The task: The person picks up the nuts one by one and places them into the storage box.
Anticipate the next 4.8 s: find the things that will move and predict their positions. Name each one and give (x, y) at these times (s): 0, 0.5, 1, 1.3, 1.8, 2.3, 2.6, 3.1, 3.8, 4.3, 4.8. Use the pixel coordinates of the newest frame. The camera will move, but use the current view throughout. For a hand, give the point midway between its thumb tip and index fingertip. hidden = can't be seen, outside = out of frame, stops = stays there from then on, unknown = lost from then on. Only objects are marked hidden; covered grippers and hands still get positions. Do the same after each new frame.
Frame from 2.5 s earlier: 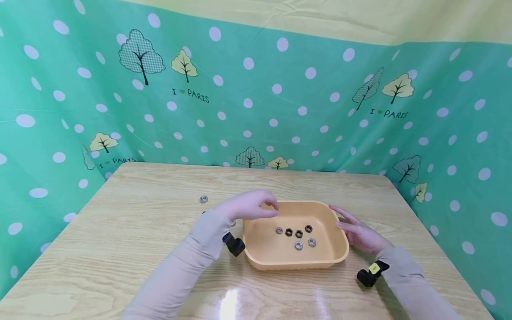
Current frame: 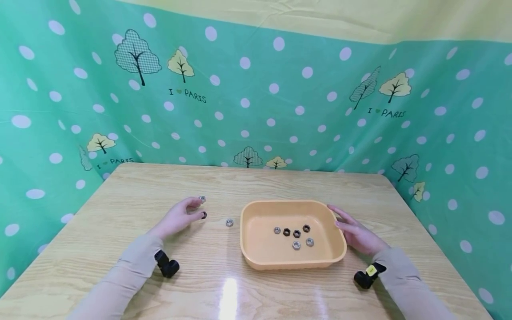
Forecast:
black hex nut: (204, 215) (204, 215) (203, 215) (203, 215) (202, 216) (203, 215) (203, 216) (201, 214) (202, 209) (207, 206) (214, 204)
left hand: (199, 208) (199, 214) (198, 217) (198, 218) (198, 219) (198, 219) (198, 220) (197, 218) (197, 212) (201, 209) (209, 208)

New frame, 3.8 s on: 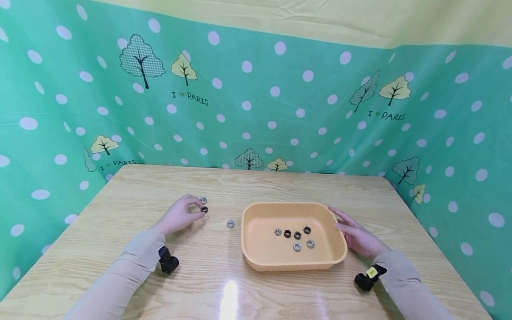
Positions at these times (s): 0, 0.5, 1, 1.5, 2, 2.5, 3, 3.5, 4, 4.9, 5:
black hex nut: (204, 210) (208, 207) (216, 205) (227, 200) (238, 198) (253, 191) (273, 187) (283, 189) (288, 194) (300, 205) (301, 207)
left hand: (199, 213) (203, 210) (210, 209) (222, 204) (233, 201) (249, 195) (269, 190) (279, 192) (284, 197) (297, 209) (298, 210)

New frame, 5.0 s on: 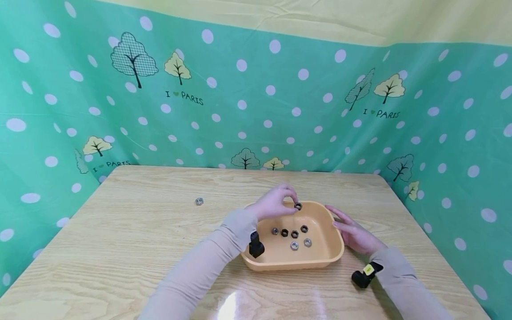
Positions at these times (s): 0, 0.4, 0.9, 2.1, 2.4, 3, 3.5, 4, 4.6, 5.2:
black hex nut: (298, 206) (302, 214) (306, 234) (313, 247) (312, 248) (311, 252) stops
left hand: (295, 209) (299, 217) (302, 237) (308, 251) (307, 252) (308, 255) (307, 257) (307, 257) (313, 244) (313, 222)

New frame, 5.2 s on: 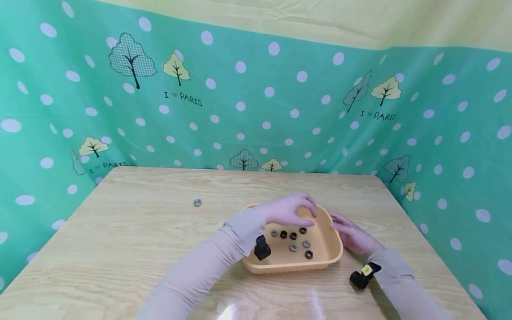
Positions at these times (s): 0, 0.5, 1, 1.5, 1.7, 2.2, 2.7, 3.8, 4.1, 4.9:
left hand: (312, 223) (283, 205) (265, 198) (246, 206) (240, 210) (225, 217) (219, 224) (222, 224) stops

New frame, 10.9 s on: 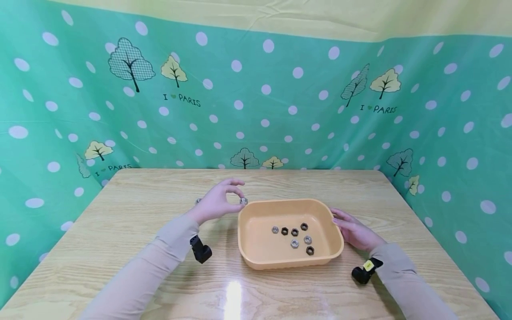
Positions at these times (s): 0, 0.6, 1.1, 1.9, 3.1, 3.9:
silver hex nut: (243, 201) (259, 190) (274, 191) (286, 194) (299, 217) (299, 237)
left hand: (241, 205) (255, 195) (272, 195) (283, 198) (296, 221) (295, 243)

